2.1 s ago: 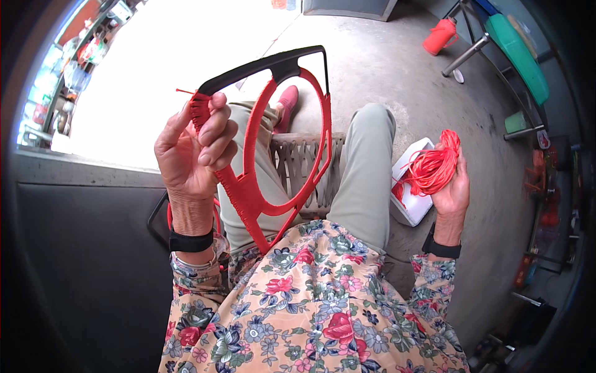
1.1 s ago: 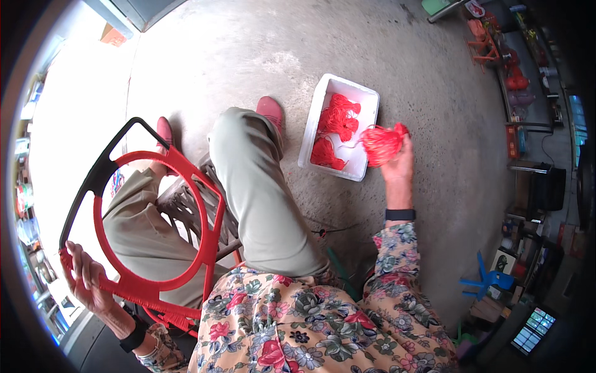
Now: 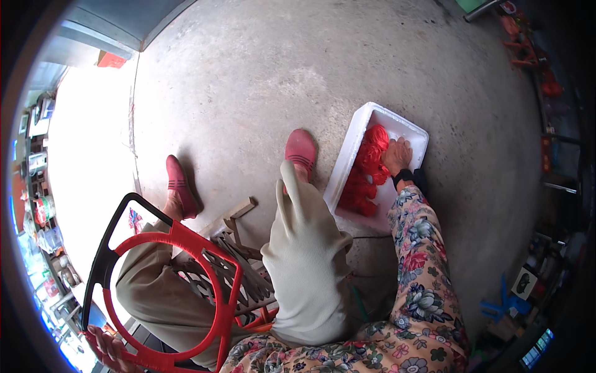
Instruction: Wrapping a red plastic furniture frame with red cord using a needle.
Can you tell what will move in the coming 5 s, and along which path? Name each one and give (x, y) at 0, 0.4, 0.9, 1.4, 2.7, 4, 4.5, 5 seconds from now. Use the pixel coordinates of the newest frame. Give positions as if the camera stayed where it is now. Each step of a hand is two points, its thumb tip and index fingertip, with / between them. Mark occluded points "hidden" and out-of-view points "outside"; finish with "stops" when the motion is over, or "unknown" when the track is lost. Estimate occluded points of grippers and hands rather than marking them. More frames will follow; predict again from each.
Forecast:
red and black plastic frame: (163, 289) (156, 302) outside outside outside outside outside outside
bundle of red cord: (375, 143) (386, 152) (153, 370) hidden hidden outside outside outside
left hand: (88, 338)/(91, 324) (88, 337)/(91, 329) (95, 346)/(106, 344) (104, 369)/(117, 369) outside outside unknown
right hand: (387, 149)/(392, 146) (406, 164)/(405, 155) unknown

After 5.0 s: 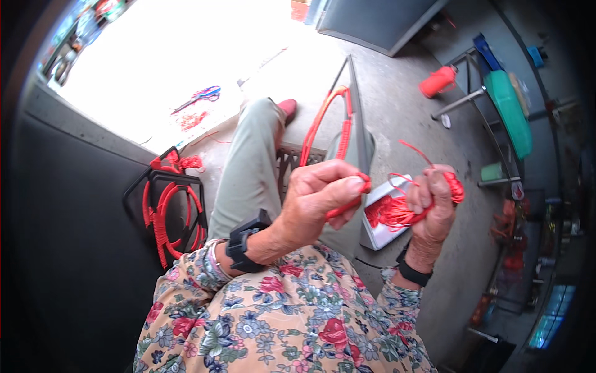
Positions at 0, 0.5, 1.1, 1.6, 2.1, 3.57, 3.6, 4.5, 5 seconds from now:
red and black plastic frame: (340, 140) (367, 151) (367, 171) (362, 169) (343, 173) (330, 182) (334, 183) (371, 183) (368, 184)
bundle of red cord: (414, 205) (403, 226) (392, 256) (386, 251) (381, 240) (359, 244) (362, 244) (387, 273) (386, 273)
left hand: (352, 184)/(363, 184) (371, 199)/(376, 204) (379, 212)/(384, 209) (367, 211)/(369, 216) (346, 213)/(351, 211) (312, 236)/(313, 217) (316, 234)/(318, 214) (378, 245)/(383, 237) (375, 250)/(378, 250)
right hand: (435, 175)/(430, 171) (421, 208)/(411, 209) (409, 233)/(400, 234) (384, 232)/(379, 233) (362, 229)/(367, 215) (343, 236)/(338, 232) (347, 233)/(342, 230) (388, 254)/(383, 251) (384, 258)/(383, 258)

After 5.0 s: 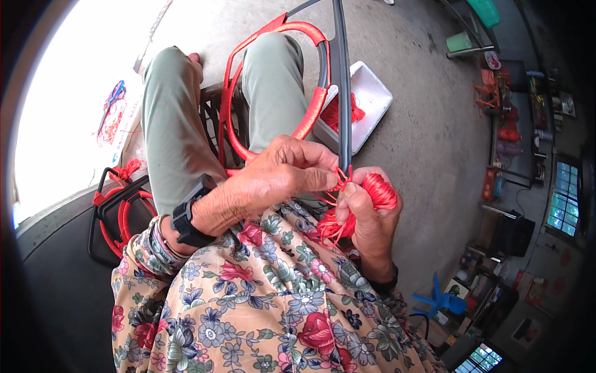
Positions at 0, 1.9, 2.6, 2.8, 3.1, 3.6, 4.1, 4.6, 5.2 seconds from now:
red and black plastic frame: (284, 95) (303, 94) (292, 85) (280, 83) (255, 81) (260, 80) (285, 82) (299, 84) (300, 85)
bundle of red cord: (361, 205) (363, 209) (367, 222) (366, 222) (367, 219) (369, 200) (378, 194) (391, 196) (382, 212)
left hand: (334, 180)/(338, 177) (352, 176)/(347, 177) (362, 165)/(355, 165) (361, 167)/(355, 167) (357, 168)/(349, 168) (348, 162)/(341, 163) (357, 160)/(358, 159) (378, 157)/(378, 161) (376, 167)/(377, 168)
right hand: (351, 187)/(350, 185) (363, 185)/(359, 184) (375, 191)/(365, 196) (376, 190)/(365, 197) (374, 186)/(364, 196) (367, 168)/(360, 160) (371, 170)/(373, 168) (401, 164)/(395, 163) (390, 176)/(382, 183)

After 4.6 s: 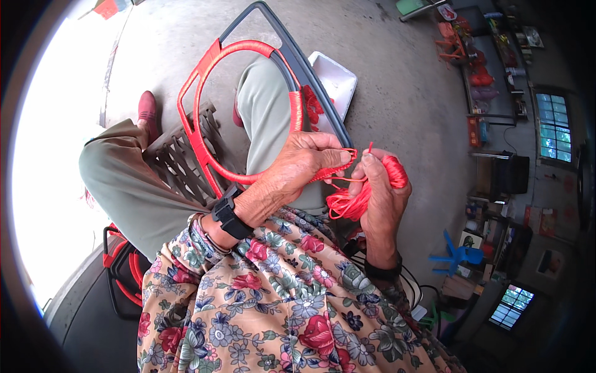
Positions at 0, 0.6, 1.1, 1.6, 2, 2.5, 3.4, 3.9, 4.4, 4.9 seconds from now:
red and black plastic frame: (253, 107) (255, 107) (250, 108) (243, 114) (242, 116) (242, 117) (245, 109) (222, 122) (213, 127) (218, 127)
bundle of red cord: (368, 189) (363, 206) (364, 207) (360, 203) (358, 202) (360, 193) (361, 194) (346, 203) (343, 205) (333, 208)
left hand: (347, 155)/(348, 158) (347, 164)/(349, 165) (345, 170)/(348, 171) (340, 172)/(342, 174) (338, 174)/(338, 179) (339, 171)/(339, 177) (331, 173)/(329, 176) (309, 190)/(307, 191) (305, 195)/(307, 196) (309, 190)/(304, 197)
right hand: (370, 157)/(365, 156) (362, 171)/(356, 178) (362, 171)/(358, 181) (354, 171)/(354, 181) (350, 173)/(349, 171) (348, 171)/(351, 170) (348, 171)/(348, 166) (316, 191)/(322, 181) (314, 192)/(325, 181) (323, 186)/(322, 183)

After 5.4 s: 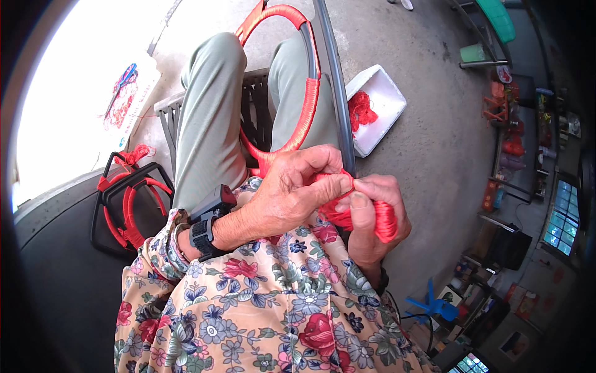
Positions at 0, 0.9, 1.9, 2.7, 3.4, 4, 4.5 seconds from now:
red and black plastic frame: (284, 86) (280, 88) (287, 88) (267, 81) (283, 83) (288, 83) (290, 83)
bundle of red cord: (372, 216) (374, 216) (354, 198) (365, 189) (368, 191) (384, 195) (383, 196)
left hand: (350, 182)/(340, 187) (337, 189)/(338, 181) (342, 186)/(341, 186) (314, 169)/(316, 165) (335, 162)/(340, 158) (335, 163)/(341, 159) (344, 155)/(354, 152)
right hand: (357, 191)/(363, 187) (348, 195)/(357, 187) (370, 155)/(360, 153) (336, 184)/(346, 167) (338, 172)/(353, 166) (358, 175)/(370, 162) (358, 170)/(371, 154)

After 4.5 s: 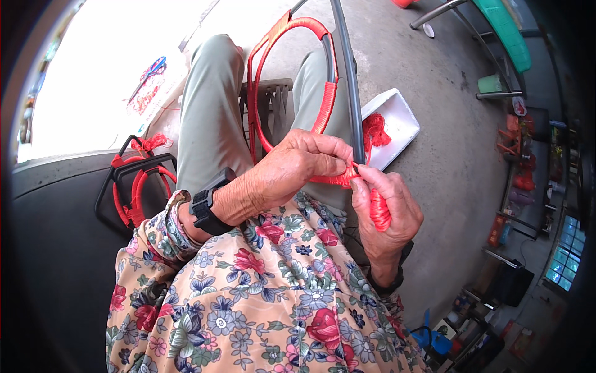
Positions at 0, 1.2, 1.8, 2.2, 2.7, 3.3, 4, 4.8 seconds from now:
red and black plastic frame: (301, 91) (307, 94) (307, 91) (305, 88) (313, 90) (314, 87) (308, 88) (270, 42)
bundle of red cord: (378, 209) (385, 216) (383, 216) (375, 221) (381, 218) (381, 211) (387, 193) (425, 167)
left hand: (345, 165)/(355, 164) (366, 174)/(365, 172) (366, 163)/(360, 163) (359, 173)/(360, 166) (369, 173)/(369, 166) (367, 163)/(364, 158) (380, 158)/(373, 161) (365, 63)/(358, 70)
right hand: (357, 181)/(370, 166) (378, 188)/(388, 180) (372, 187)/(384, 183) (360, 192)/(371, 188) (366, 191)/(381, 189) (366, 179)/(377, 175) (384, 166)/(390, 159) (472, 154)/(455, 142)

